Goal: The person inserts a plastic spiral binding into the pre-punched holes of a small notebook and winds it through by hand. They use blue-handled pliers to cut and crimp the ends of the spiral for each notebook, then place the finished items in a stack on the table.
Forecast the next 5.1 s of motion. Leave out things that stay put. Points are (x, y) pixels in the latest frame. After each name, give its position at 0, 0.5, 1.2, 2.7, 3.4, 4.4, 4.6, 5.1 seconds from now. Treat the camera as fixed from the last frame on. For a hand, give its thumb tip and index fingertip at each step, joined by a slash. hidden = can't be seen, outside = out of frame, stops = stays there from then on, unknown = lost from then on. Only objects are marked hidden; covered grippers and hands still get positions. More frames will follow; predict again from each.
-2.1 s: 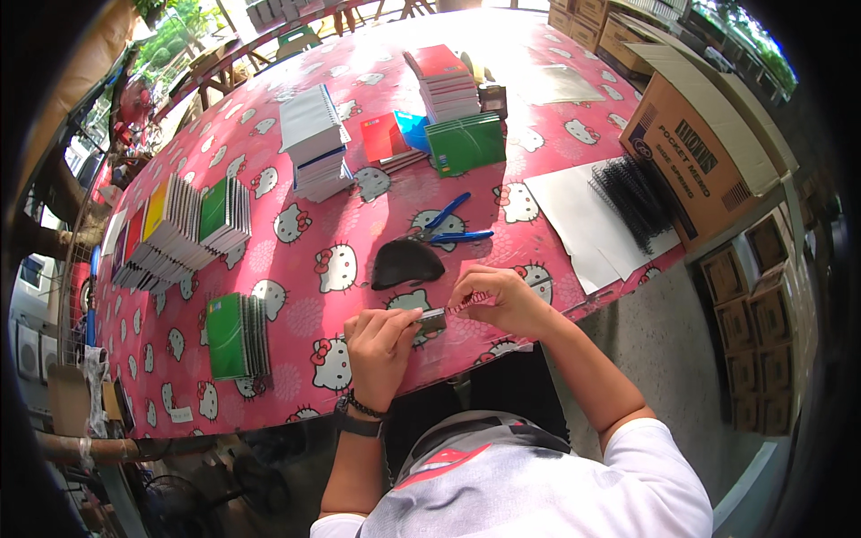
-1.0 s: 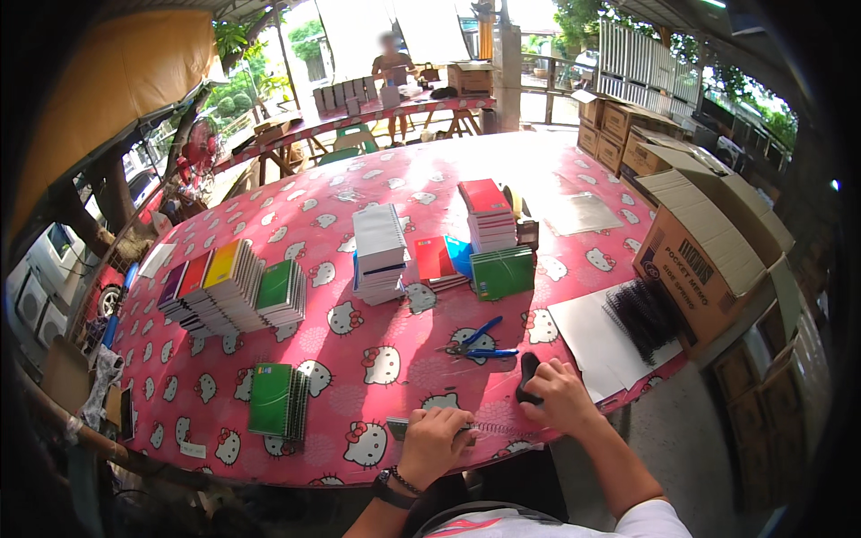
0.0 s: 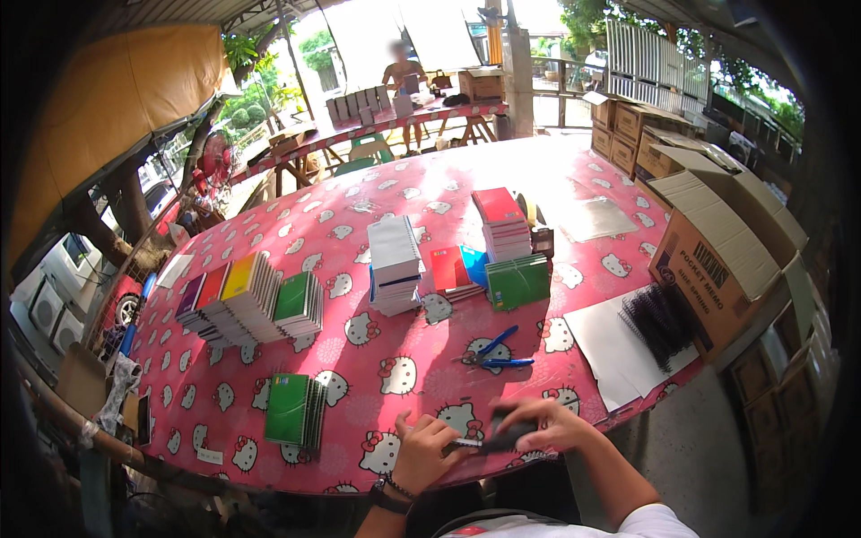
green pocket notebook: (444, 441) (449, 445) (452, 441) (456, 434) (466, 444) (463, 444) (463, 451) (442, 455)
black rubber pad: (507, 430) (503, 432) (479, 418) (472, 388) stops
black spiral coil: (495, 449) (495, 450) (493, 441) (449, 415) (457, 422) (455, 425) (453, 429) (437, 427)
left hand: (469, 450)/(457, 438) (476, 451)/(462, 419) (448, 445)/(430, 432) (444, 421)/(442, 410) (448, 423)/(448, 415) (451, 428)/(450, 420) (452, 431)/(451, 425) (416, 422)/(407, 410)
right hand: (512, 443)/(503, 420) (516, 437)/(495, 429) (492, 428)/(477, 423) (460, 420)/(450, 398) (461, 429)/(456, 408) (461, 432)/(462, 417) (458, 432)/(462, 421) (455, 431)/(453, 409)

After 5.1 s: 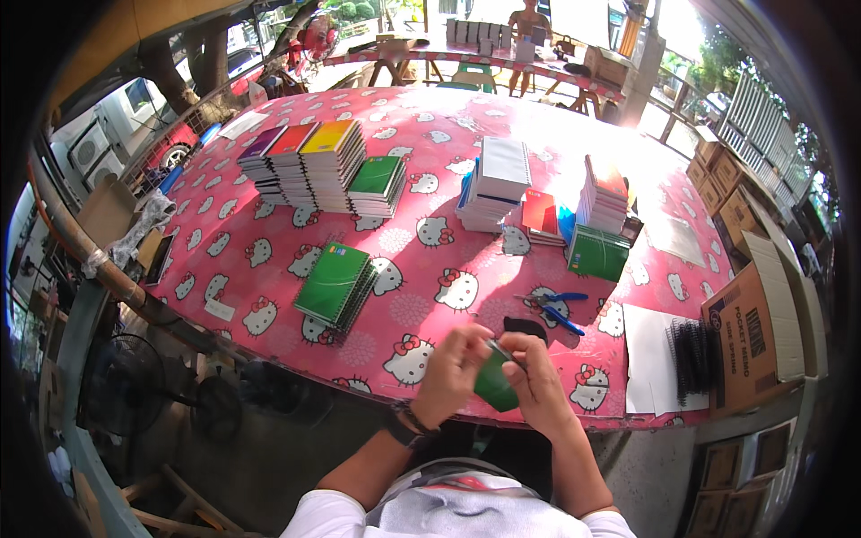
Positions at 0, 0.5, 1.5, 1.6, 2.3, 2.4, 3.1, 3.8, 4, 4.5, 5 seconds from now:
green pocket notebook: (494, 382) (329, 275) stops
green pocket notebook: (599, 253) (599, 253) (530, 298) (505, 314) (498, 375) (502, 376) (501, 353) (493, 359) stops
black rubber pad: (525, 330) (519, 339) (496, 323) stops
black spiral coil: (500, 351) (350, 282) stops
black spiral coil: hidden hidden hidden hidden hidden hidden hidden (680, 335) (557, 354) (520, 358) (521, 365)
left hand: (475, 339)/(469, 324) (294, 296)/(284, 293) (478, 337)/(473, 309) (489, 345)/(486, 316) (486, 381)/(503, 369) (483, 379)/(501, 371) (483, 345)/(502, 335) (470, 362)/(497, 348) (468, 362)/(495, 347) (477, 364)/(497, 353) (478, 366)/(494, 351)
right hand: (506, 364)/(513, 342) (504, 372)/(517, 325) (541, 303)/(549, 293) (523, 322)/(530, 312) (516, 384)/(517, 370) (600, 350)/(601, 344) (648, 392)/(655, 389) (674, 343)/(683, 322) (552, 361)/(547, 342) (526, 363)/(518, 351) (523, 373)/(510, 356)

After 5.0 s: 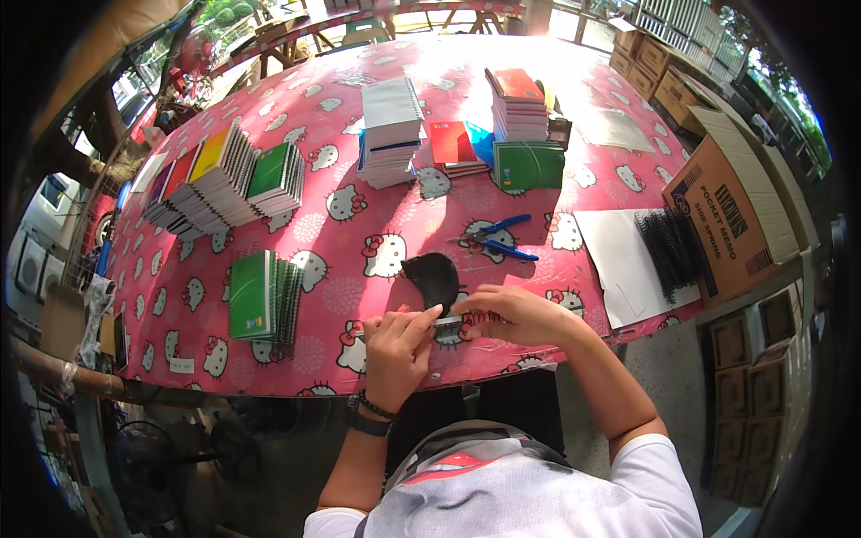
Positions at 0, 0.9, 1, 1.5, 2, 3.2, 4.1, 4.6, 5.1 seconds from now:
green pocket notebook: (433, 327) (410, 334) (411, 336) (413, 340) (423, 342) (424, 339) (433, 337) (441, 344) (445, 355)
black rubber pad: (432, 278) (435, 283) (434, 283) (442, 284) (477, 328) (449, 314) (462, 265) stops
black spiral coil: (474, 317) (501, 338) (502, 340) (492, 350) (481, 347) (458, 346) (423, 322) (435, 316) (439, 319)
left hand: (428, 333)/(438, 313) (470, 346)/(461, 333) (467, 347)/(457, 334) (458, 347)/(448, 332) (434, 350)/(421, 339) (407, 339)/(385, 315) (404, 328)/(405, 309) (420, 323)/(419, 313) (438, 323)/(429, 313)
right hand: (478, 325)/(458, 312) (462, 305)/(431, 264) (466, 311)/(422, 273) (448, 313)/(431, 273) (483, 336)/(462, 324) (455, 324)/(437, 316) (435, 321)/(433, 287) (434, 329)/(432, 304) (440, 322)/(443, 311)

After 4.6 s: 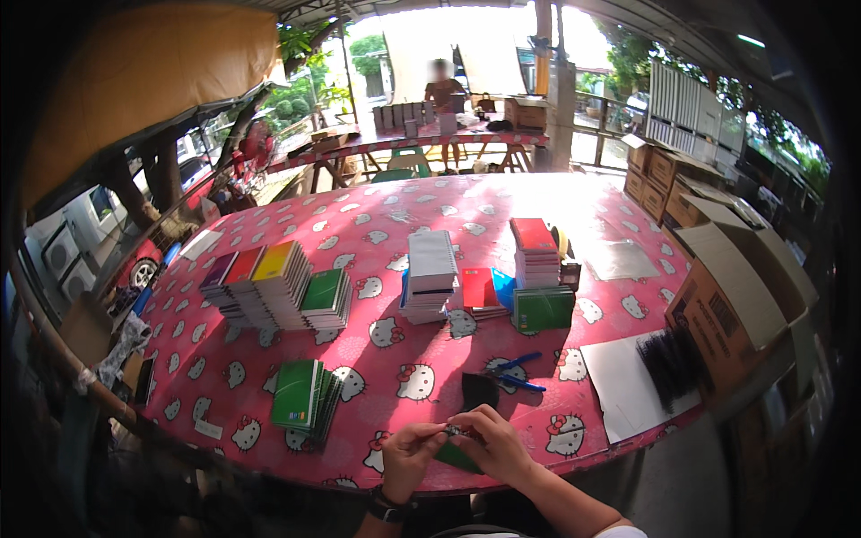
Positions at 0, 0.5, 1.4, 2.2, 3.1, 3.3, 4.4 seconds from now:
green pocket notebook: (457, 453) (462, 459) (308, 390) stops
green pocket notebook: (543, 309) (543, 309) (543, 309) (539, 307) (483, 441) (484, 440) (477, 438)
black spiral coil: (455, 432) (456, 433) (323, 396) stops
left hand: (442, 435)/(442, 428) (457, 435)/(450, 428) (327, 347)/(312, 331) (357, 409)/(331, 374) (454, 445)/(463, 422) (453, 447)/(471, 430) (462, 440)/(470, 427)
right hand: (453, 441)/(453, 421) (459, 435)/(461, 427) (487, 440)/(478, 420) (552, 299)/(558, 284) (478, 426)/(477, 419) (535, 399)/(531, 393) (538, 427)/(527, 411)

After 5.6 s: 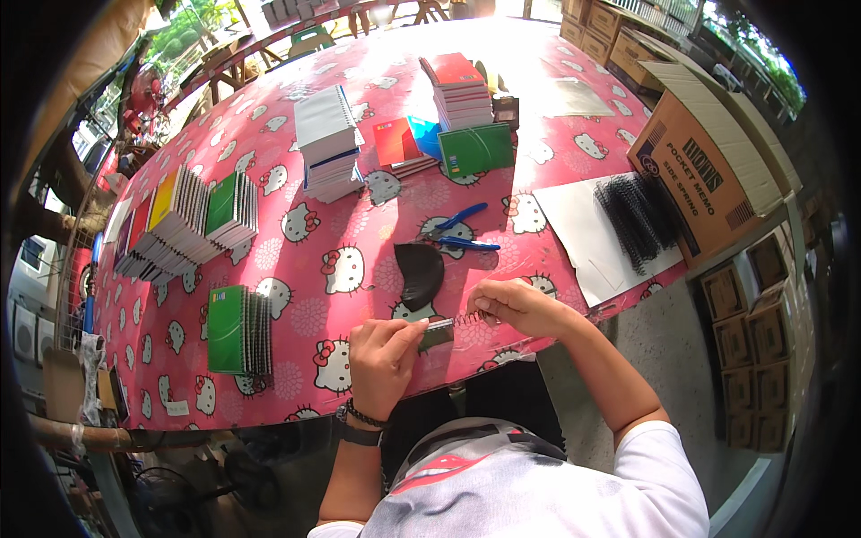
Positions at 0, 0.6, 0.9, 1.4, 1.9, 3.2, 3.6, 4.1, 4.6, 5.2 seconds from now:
green pocket notebook: (426, 335) (405, 345) (401, 354) (369, 345) (330, 381) (361, 357) (415, 317) (428, 315) (417, 324) (404, 333)
black rubber pad: (420, 273) (420, 273) (420, 273) (420, 273) (420, 273) (420, 273) (420, 273) (420, 273) (418, 274) (457, 297)
black spiral coil: (474, 317) (473, 333) (495, 343) hidden hidden hidden (469, 287) (478, 289) (484, 317) (479, 337)
left hand: (416, 337)/(423, 322) (450, 346)/(448, 328) (459, 358)/(450, 347) (367, 312)/(364, 304) (685, 327)/(684, 317) (496, 237)/(493, 224) (278, 482)/(284, 481) (423, 315)/(418, 293) (421, 330)/(420, 319) (423, 339)/(399, 330)
right hand: (479, 311)/(473, 308) (467, 339)/(474, 329) (448, 301)/(443, 269) (387, 320)/(382, 303) (330, 341)/(327, 333) (384, 335)/(384, 326) (463, 298)/(458, 286) (466, 294)/(464, 282) (434, 292)/(402, 256) (467, 323)/(450, 302)

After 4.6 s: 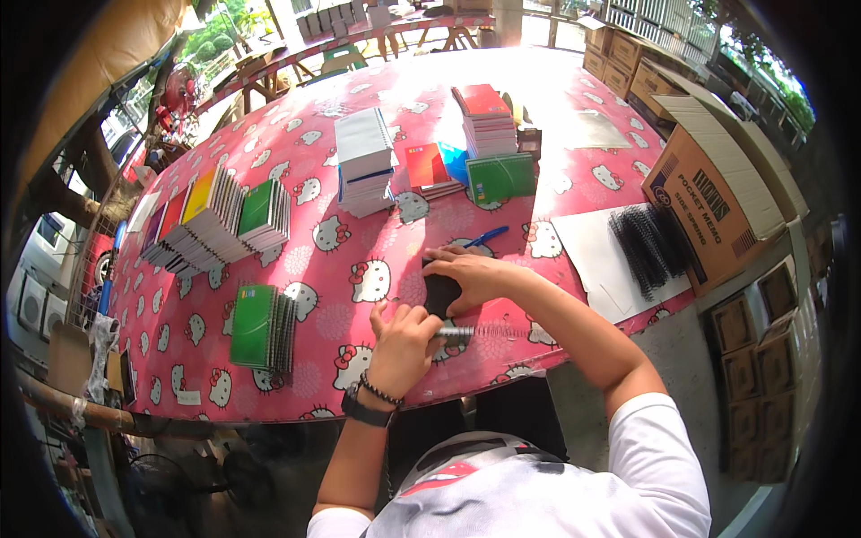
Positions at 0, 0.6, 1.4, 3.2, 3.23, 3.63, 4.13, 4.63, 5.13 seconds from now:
green pocket notebook: (437, 335) (424, 342) (425, 340) (434, 348) stops
black rubber pad: (441, 289) (478, 310) (468, 311) (487, 314) (486, 315) (473, 358) (477, 331) (463, 330) (457, 326)
black spiral coil: (500, 332) (494, 350) (463, 334) (479, 346) (480, 346) (468, 323) (474, 355) (480, 359) (485, 356)
left hand: (440, 341)/(440, 330) (441, 349)/(420, 339) (434, 347)/(379, 308) (439, 351)/(396, 332) (438, 351)/(396, 333) (437, 349)/(396, 333) (442, 357)/(399, 336) stops
right hand: (454, 307)/(427, 271) (485, 335)/(469, 316) (497, 313)/(454, 316) (511, 329)/(480, 311) (511, 331)/(479, 315) (488, 385)/(468, 355) (497, 349)/(481, 331) (482, 338)/(469, 332) (496, 329)/(459, 326)

